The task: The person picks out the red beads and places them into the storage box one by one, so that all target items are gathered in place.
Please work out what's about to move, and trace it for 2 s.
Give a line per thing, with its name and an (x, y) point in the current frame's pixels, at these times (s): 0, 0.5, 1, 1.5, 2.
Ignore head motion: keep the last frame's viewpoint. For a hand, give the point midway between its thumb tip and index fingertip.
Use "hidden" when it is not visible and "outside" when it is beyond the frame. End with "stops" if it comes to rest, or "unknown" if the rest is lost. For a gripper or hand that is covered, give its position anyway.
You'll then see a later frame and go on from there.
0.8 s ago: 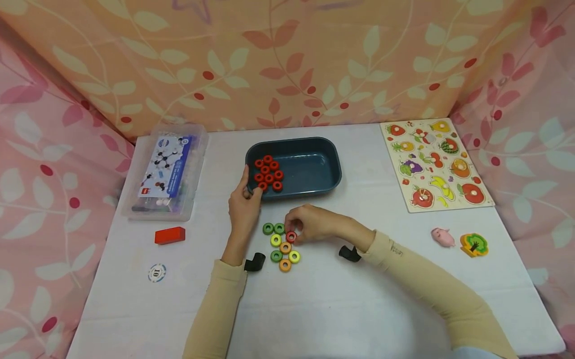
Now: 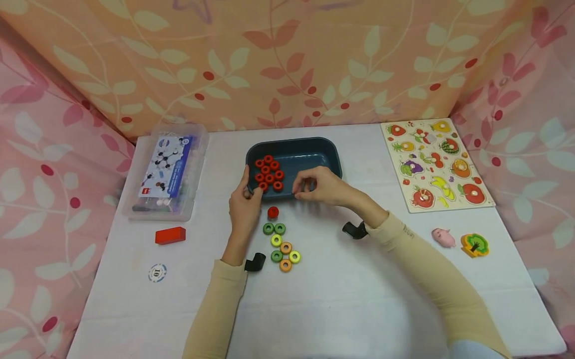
red ring bead: (273, 212) (273, 212) (259, 223) (262, 222) (276, 212)
right hand: (294, 197) (274, 217) (255, 229) (260, 226) (273, 214)

